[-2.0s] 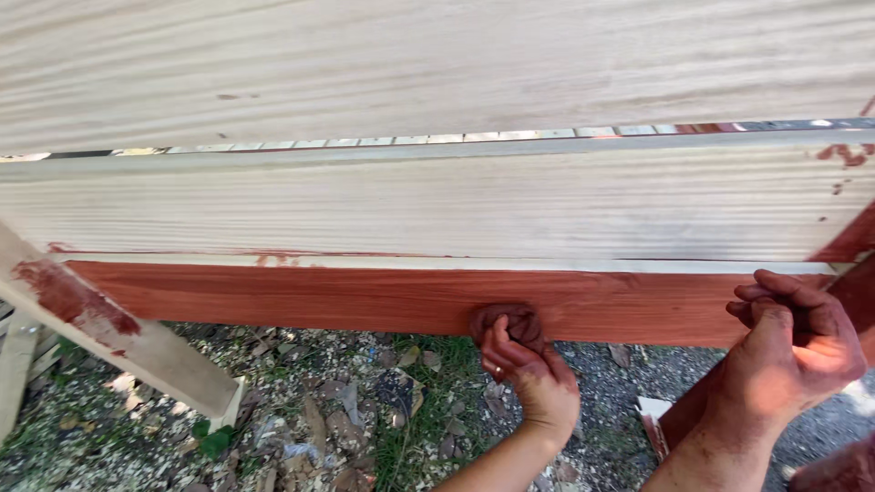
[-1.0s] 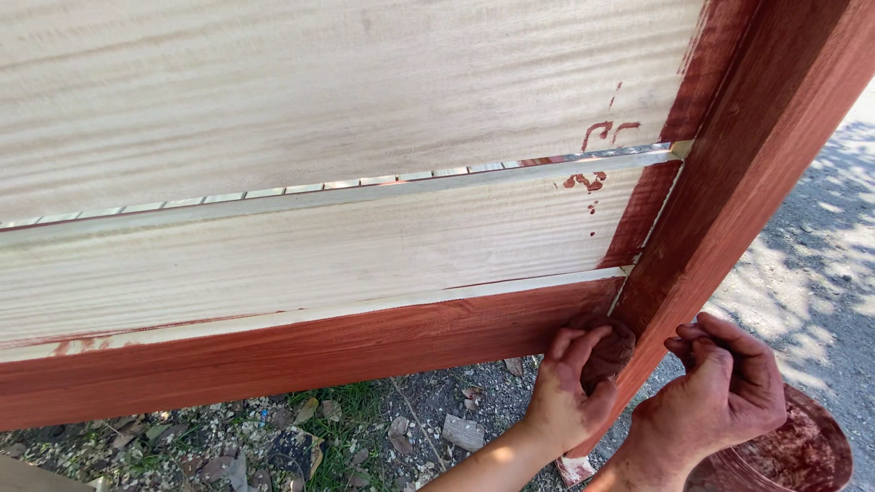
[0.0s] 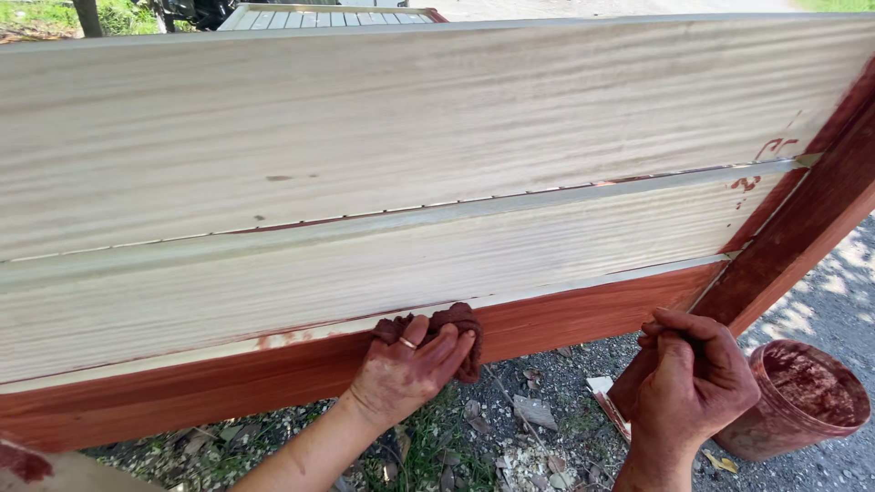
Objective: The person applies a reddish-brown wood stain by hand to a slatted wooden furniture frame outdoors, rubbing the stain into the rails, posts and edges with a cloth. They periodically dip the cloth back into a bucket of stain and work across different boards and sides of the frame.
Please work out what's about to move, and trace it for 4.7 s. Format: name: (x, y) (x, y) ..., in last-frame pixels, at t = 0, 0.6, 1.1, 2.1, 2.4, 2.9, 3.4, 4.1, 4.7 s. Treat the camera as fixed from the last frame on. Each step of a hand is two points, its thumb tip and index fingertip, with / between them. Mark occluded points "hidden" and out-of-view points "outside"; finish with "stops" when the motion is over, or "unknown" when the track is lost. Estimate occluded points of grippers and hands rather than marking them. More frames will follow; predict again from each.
stain-soaked reddish-brown cloth: (440, 336) (123, 381) (115, 424) hidden outside outside outside outside outside
left hand: (444, 358)/(465, 334) (109, 420)/(122, 371) (66, 403)/(75, 383) outside outside outside outside outside outside
right hand: (673, 329)/(663, 318) (279, 464)/(262, 461) (171, 398)/(170, 379) unknown

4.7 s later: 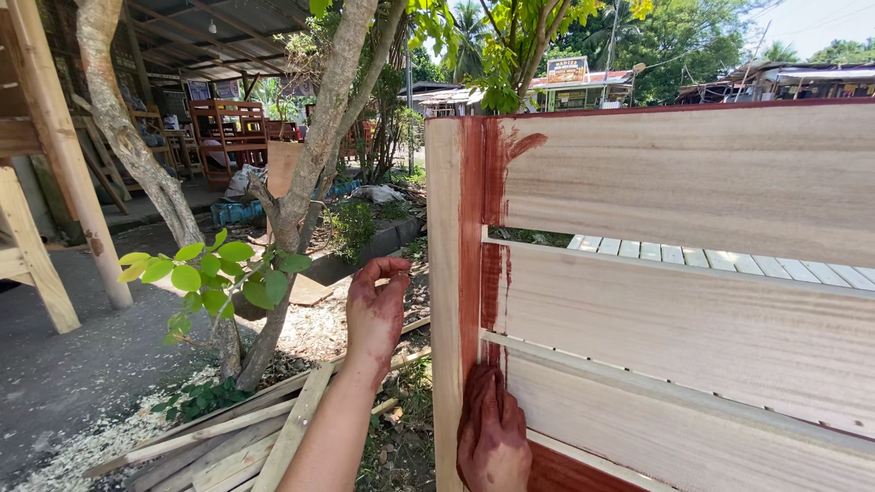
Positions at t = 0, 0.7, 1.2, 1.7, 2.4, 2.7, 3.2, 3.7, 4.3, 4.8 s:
stain-soaked reddish-brown cloth: (479, 399) (479, 263) outside outside outside outside outside (479, 472) outside outside
left hand: (405, 278)/(407, 271) (392, 310)/(392, 298) (397, 409)/(396, 394) (398, 416)/(399, 403) outside outside outside outside/(422, 491) outside outside
right hand: (477, 410)/(490, 366) (461, 299)/(494, 238) outside/(488, 460) unknown

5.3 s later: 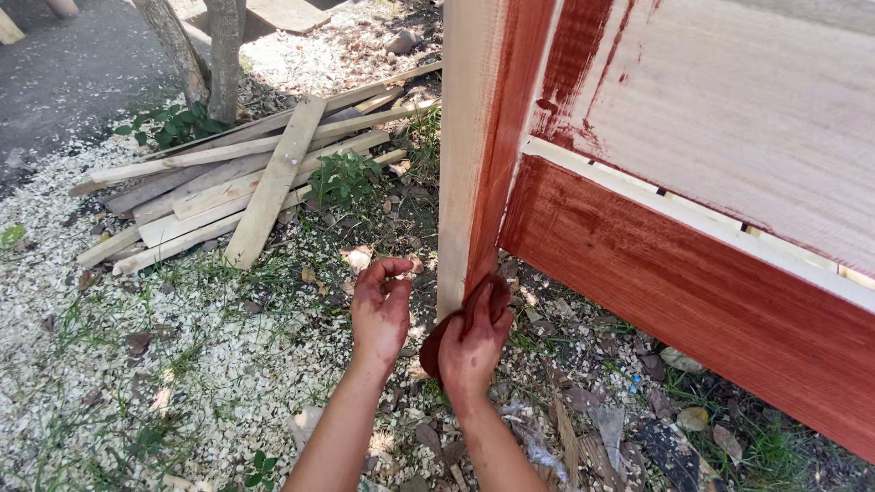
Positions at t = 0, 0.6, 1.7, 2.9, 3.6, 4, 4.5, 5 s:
stain-soaked reddish-brown cloth: (451, 332) (540, 366) (516, 384) (476, 334) (452, 415) (472, 356) (448, 413) (455, 349)
left hand: (403, 283)/(407, 268) (461, 352)/(463, 342) (482, 387)/(475, 384) (409, 370)/(411, 357) (410, 359)/(418, 344) (391, 362)/(396, 347) (405, 358)/(410, 343) (379, 364)/(384, 347)
right hand: (464, 322)/(485, 289) (574, 340)/(556, 332) (530, 363)/(525, 348) (481, 322)/(496, 314) (457, 387)/(450, 377) (491, 338)/(488, 326) (457, 385)/(450, 378) (470, 333)/(484, 317)

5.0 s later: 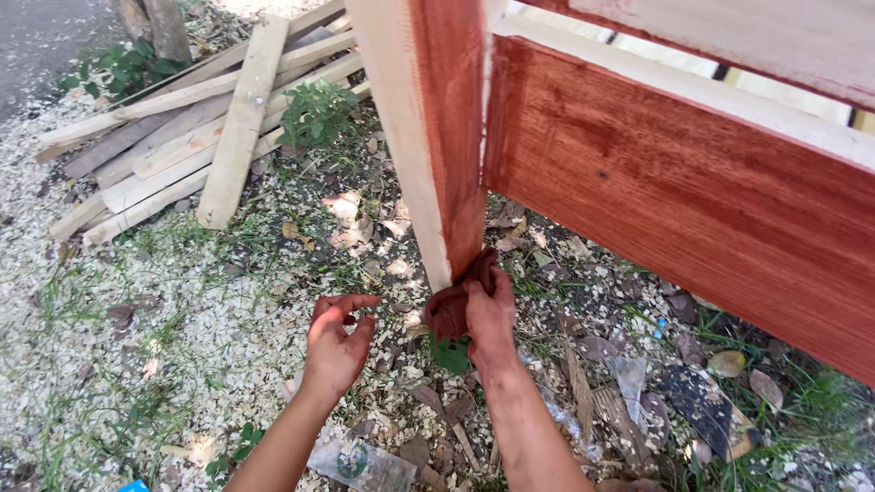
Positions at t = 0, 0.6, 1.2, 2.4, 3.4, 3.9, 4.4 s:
stain-soaked reddish-brown cloth: (457, 298) (464, 311) (430, 245) outside hidden hidden hidden
left hand: (370, 320)/(375, 302) (366, 319)/(370, 302) (400, 288)/(401, 269) (409, 186)/(402, 161) unknown
right hand: (471, 280)/(488, 261) (469, 292)/(487, 279) (450, 220)/(478, 187) (517, 34)/outside unknown

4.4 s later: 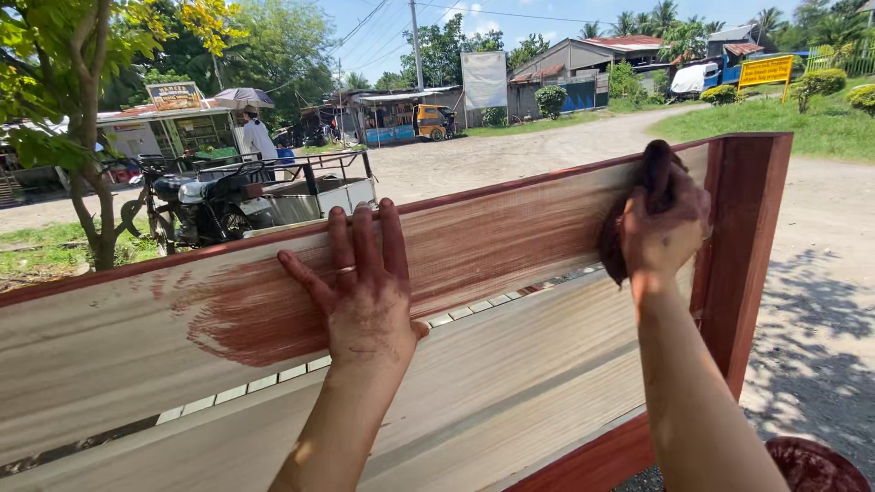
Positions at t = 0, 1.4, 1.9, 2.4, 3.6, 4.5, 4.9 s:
stain-soaked reddish-brown cloth: (640, 208) (662, 271) (579, 175) (648, 209) (621, 169) (472, 246) (677, 215)
left hand: (416, 333)/(381, 210) (428, 320)/(399, 199) (438, 317)/(415, 197) (440, 313)/(419, 192) (446, 313)/(427, 190) (440, 307)/(424, 192) (443, 316)/(420, 191)
right hand: (632, 192)/(661, 166) (656, 257)/(678, 215) (569, 200)/(587, 158) (629, 204)/(647, 169) (600, 172)/(628, 144) (477, 260)/(488, 223) (676, 205)/(702, 175)

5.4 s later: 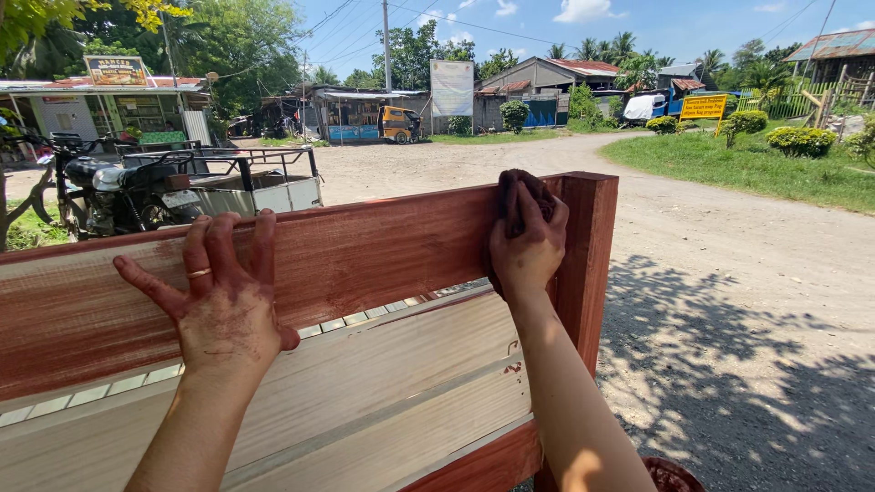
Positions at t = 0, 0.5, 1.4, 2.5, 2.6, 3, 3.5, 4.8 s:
stain-soaked reddish-brown cloth: (515, 216) (516, 213) (553, 276) (355, 268) (420, 233) outside outside (138, 294)
left hand: (296, 342)/(264, 217) (405, 276)/(420, 196) (417, 285)/(414, 187) outside outside outside outside outside
right hand: (503, 220)/(516, 182) (511, 230)/(514, 186) (544, 271)/(557, 241) (345, 268)/(356, 226) (403, 225)/(423, 190) outside (0, 319)/outside (157, 315)/(117, 298)

